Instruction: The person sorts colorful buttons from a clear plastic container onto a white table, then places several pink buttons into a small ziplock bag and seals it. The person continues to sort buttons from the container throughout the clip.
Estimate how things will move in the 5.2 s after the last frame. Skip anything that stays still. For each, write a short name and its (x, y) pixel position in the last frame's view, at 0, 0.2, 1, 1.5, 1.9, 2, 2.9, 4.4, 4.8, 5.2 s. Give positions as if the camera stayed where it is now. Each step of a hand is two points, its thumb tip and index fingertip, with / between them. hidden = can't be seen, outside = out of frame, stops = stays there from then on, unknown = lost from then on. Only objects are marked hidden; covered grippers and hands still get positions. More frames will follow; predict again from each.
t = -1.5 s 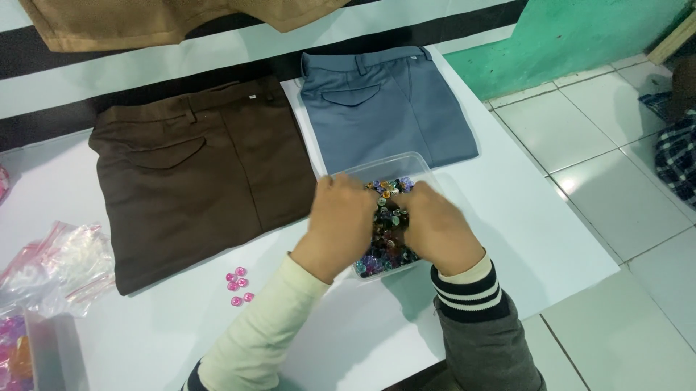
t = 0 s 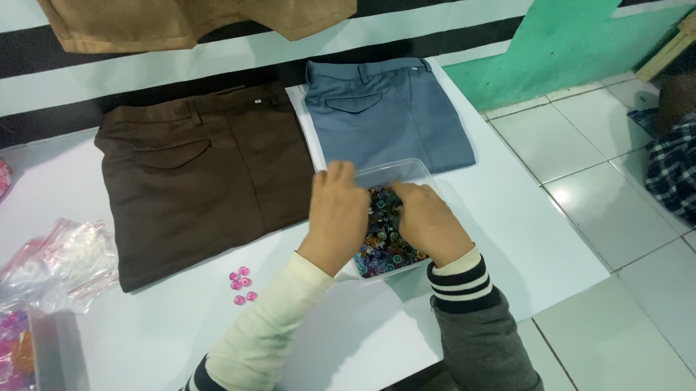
left hand: (354, 208)/(355, 201) (380, 222)/(383, 217) (372, 240)/(373, 245) (387, 253)/(383, 252) (382, 246)/(382, 247) (384, 261)/(384, 262) (354, 219)/(359, 214) (376, 237)/(377, 242) (349, 198)/(349, 199) (348, 203)/(348, 201)
right hand: (401, 206)/(393, 191) (408, 199)/(401, 188) (398, 204)/(388, 193) (410, 219)/(395, 217) (407, 216)/(392, 210) (405, 225)/(389, 221) (405, 209)/(391, 193) (413, 192)/(407, 184) (408, 217)/(397, 200) (349, 237)/(348, 220)

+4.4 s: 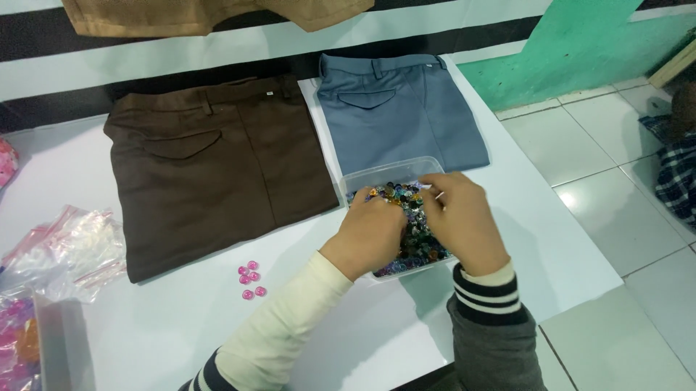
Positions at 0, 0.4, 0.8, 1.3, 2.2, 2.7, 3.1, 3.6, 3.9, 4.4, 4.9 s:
pink button: hidden hidden hidden hidden hidden (342, 217) (258, 304) (256, 318) stops
pink button: hidden hidden hidden hidden hidden (412, 178) (299, 284) (266, 312) (261, 315) (267, 314) (267, 314)
left hand: (386, 234)/(387, 239) (361, 194)/(360, 194) (360, 198)/(359, 196) (378, 217)/(373, 221) (385, 204)/(385, 204) (345, 221)/(344, 212) (259, 310)/(257, 306) (255, 326)/(252, 320) (255, 326)/(251, 318) (189, 310)/(192, 327) (113, 272)/(83, 250)
right hand: (426, 189)/(420, 181) (420, 214)/(409, 197) (360, 233)/(359, 215) (420, 215)/(406, 203) (409, 197)/(398, 186) (412, 182)/(409, 177) (290, 295)/(289, 287) (260, 324)/(260, 313) (257, 324)/(257, 315) (266, 294)/(272, 300) (251, 248)/(278, 289)

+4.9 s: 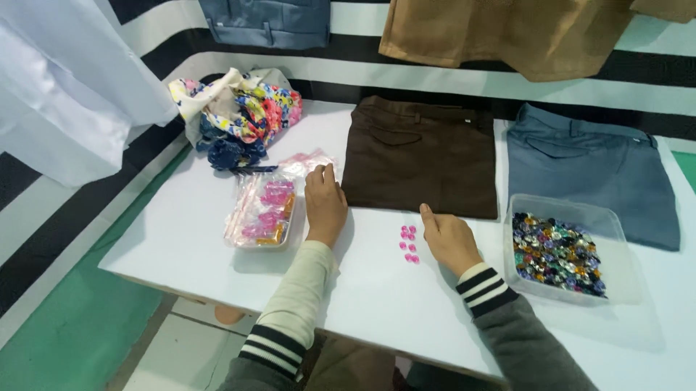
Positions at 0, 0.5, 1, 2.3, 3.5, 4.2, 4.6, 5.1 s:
small clear ziplock bag: hidden hidden (323, 163) (416, 196) (418, 193) (415, 199) (422, 212) (426, 214)
left hand: (334, 188)/(330, 167) (324, 178)/(325, 184) (332, 165)/(327, 178) (414, 200)/(419, 204) (417, 212)/(416, 197) (418, 213)/(418, 208) (428, 230)/(434, 194) (429, 234)/(436, 200)
right hand: (426, 206)/(429, 245) (420, 214)/(419, 242) (420, 218)/(415, 240) (417, 213)/(418, 197) (423, 212)/(421, 203) (428, 216)/(428, 194) (433, 213)/(437, 199) (428, 215)/(431, 204)

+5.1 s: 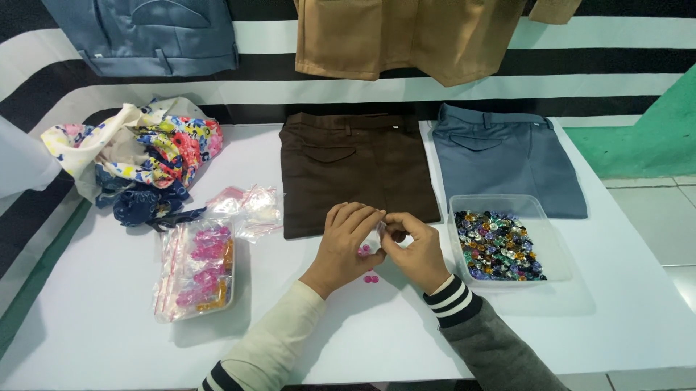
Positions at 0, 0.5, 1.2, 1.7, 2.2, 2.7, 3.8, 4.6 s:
small clear ziplock bag: (377, 231) (369, 239) (362, 231) (348, 222) (348, 220) (355, 225) (333, 210) (336, 212)
left hand: (384, 249)/(384, 215) (380, 254)/(378, 220) (377, 243)/(366, 214) (364, 235)/(352, 205) (366, 234)/(351, 202) (372, 240)/(359, 208) (349, 211)/(337, 200) (356, 219)/(339, 198)
right hand: (380, 233)/(381, 222) (377, 238)/(380, 221) (387, 224)/(383, 217) (375, 249)/(363, 234) (370, 253)/(366, 252) (375, 212)/(371, 209) (368, 238)/(364, 236) (365, 252)/(355, 246)

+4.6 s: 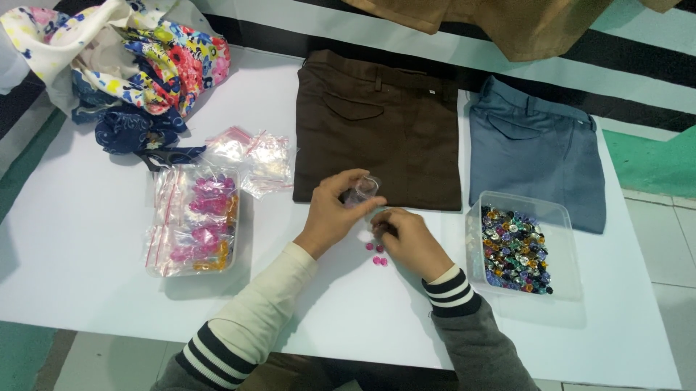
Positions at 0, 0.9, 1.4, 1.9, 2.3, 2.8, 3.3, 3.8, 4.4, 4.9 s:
small clear ziplock bag: (362, 190) (373, 202) (366, 185) (363, 184) (363, 190) (367, 192) (374, 212) (359, 183) (365, 194) (372, 196)
pink button: (376, 260) (376, 260) (376, 260) (376, 260) (376, 260) (376, 260) (376, 260) (376, 260) (396, 229) (414, 200)
pink button: (384, 262) (384, 262) (384, 262) (384, 262) (384, 262) (384, 262) (384, 262) (384, 262) (401, 231) (418, 201)
left hand: (383, 203)/(368, 175) (396, 215)/(385, 191) (385, 196)/(372, 173) (383, 195)/(371, 172) (382, 203)/(370, 174) (385, 206)/(374, 178) (394, 223)/(390, 193) (380, 194)/(368, 173) (385, 206)/(376, 176) (393, 206)/(383, 190)
right hand: (382, 235)/(372, 226) (418, 198)/(418, 191) (412, 198)/(408, 192) (392, 226)/(384, 217) (368, 248)/(364, 240) (401, 209)/(399, 202) (388, 207)/(387, 195) (395, 208)/(394, 204) (378, 254)/(375, 249) (413, 204)/(417, 197)

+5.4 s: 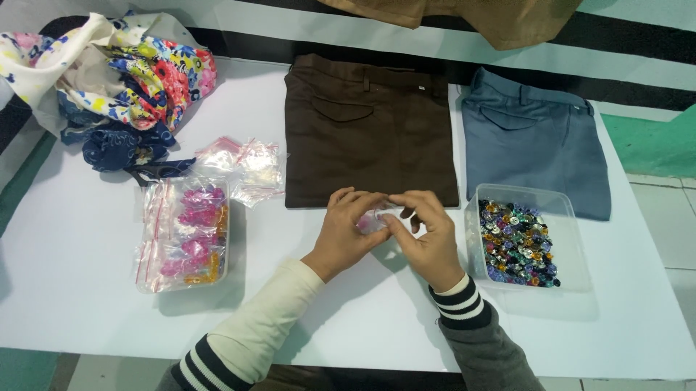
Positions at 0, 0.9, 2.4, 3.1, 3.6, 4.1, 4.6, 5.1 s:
small clear ziplock bag: (372, 220) (381, 219) (379, 224) (364, 223) (361, 222) (349, 241) (341, 250) (320, 248)
left hand: (393, 230)/(388, 199) (381, 216)/(376, 212) (365, 220)/(358, 224) (356, 215)/(348, 212) (356, 215)/(350, 208) (331, 233)/(330, 231) (336, 255)/(332, 246) (331, 270)/(307, 224)
right hand: (387, 216)/(390, 198) (386, 225)/(379, 203) (385, 211)/(399, 194) (360, 254)/(366, 216) (364, 249)/(366, 212) (359, 250)/(354, 238) (346, 235)/(336, 239) (340, 224)/(331, 234)

